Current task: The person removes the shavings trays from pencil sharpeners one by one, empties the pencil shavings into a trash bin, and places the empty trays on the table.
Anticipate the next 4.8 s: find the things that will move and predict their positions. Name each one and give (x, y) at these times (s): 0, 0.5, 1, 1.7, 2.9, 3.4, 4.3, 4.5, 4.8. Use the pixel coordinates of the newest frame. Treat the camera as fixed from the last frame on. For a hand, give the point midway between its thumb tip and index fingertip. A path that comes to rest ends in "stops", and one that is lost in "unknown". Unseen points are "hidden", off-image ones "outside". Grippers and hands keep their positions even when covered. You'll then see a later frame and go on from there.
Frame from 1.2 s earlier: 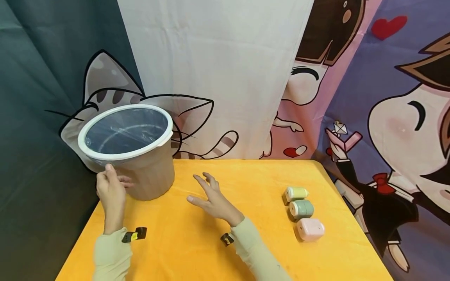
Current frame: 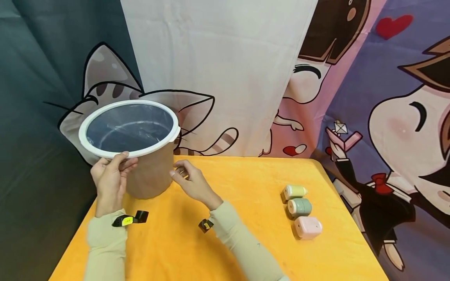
gray trash bin with white rim and blue liner: (136, 148) (157, 157) (182, 161) (199, 165) (221, 172) stops
left hand: (121, 152) (129, 161) (150, 169) (158, 170) (176, 166) (178, 160) (186, 187) (193, 202) (221, 222)
right hand: (170, 170) (189, 159) (211, 162) (238, 162) (264, 147) (265, 150) (280, 170) (287, 181) (303, 192)

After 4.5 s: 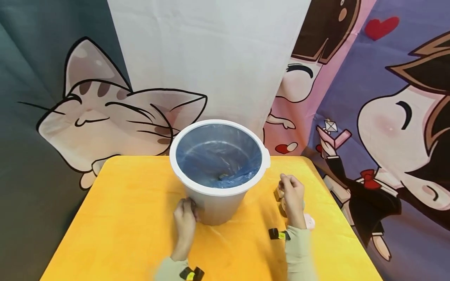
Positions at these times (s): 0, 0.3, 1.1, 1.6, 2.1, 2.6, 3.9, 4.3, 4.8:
pink pencil sharpener: (309, 222) (309, 222) (297, 224) (295, 225) (289, 221) (287, 221) (284, 222) (296, 221) (299, 224)
left hand: (189, 205) (218, 224) (273, 237) (276, 237) (284, 232) (286, 230) (284, 234) (275, 231) (270, 230)
right hand: (282, 180) (298, 190) (299, 215) (296, 219) (288, 216) (285, 215) (283, 218) (296, 217) (300, 220)

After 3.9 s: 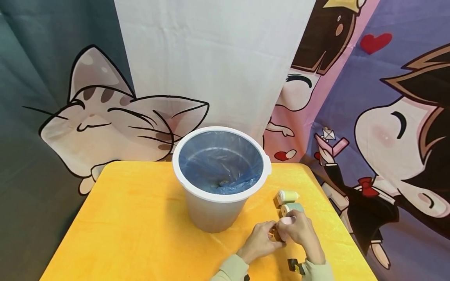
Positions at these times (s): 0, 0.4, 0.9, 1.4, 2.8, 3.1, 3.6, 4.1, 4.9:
pink pencil sharpener: (286, 227) (297, 224) (299, 228) (298, 229) (294, 234) stops
clear plastic shavings tray: (276, 233) (276, 231) (272, 232) (266, 235) (261, 241) (255, 243) (240, 242) (217, 245) (179, 246)
left hand: (285, 240) (276, 237) (271, 237) (264, 239) (258, 246) (253, 245) (237, 243) (213, 247) (173, 247)
right hand: (283, 224) (297, 223) (300, 226) (298, 227) (293, 228) (290, 220) (278, 180) (268, 163) (260, 158)

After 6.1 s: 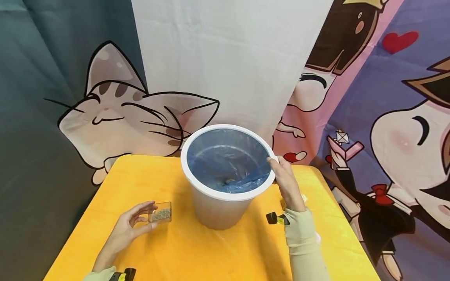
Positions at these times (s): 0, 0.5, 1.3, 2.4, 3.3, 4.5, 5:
clear plastic shavings tray: (160, 212) (154, 198) (150, 172) (172, 150) (209, 144) (221, 149) (223, 150)
left hand: (152, 212) (146, 199) (139, 173) (161, 149) (201, 144) (215, 150) (217, 152)

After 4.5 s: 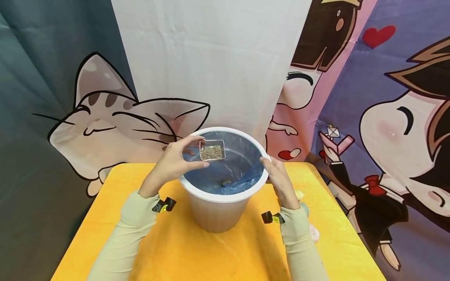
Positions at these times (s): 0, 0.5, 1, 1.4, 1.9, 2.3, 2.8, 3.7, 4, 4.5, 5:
clear plastic shavings tray: (212, 151) (214, 151) (215, 153) (216, 153) (215, 153) (214, 150) (215, 146) (210, 143) stops

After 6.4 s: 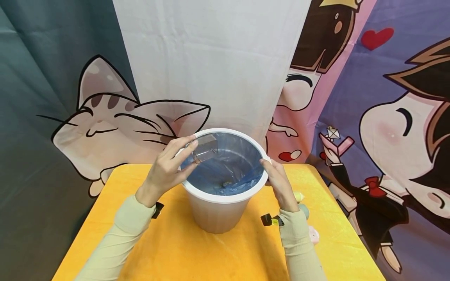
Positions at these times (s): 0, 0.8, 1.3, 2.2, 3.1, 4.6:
clear plastic shavings tray: (205, 148) (199, 159) (190, 161) (152, 176) (165, 203) (229, 252)
left hand: (196, 153) (192, 163) (182, 161) (142, 177) (157, 205) (224, 256)

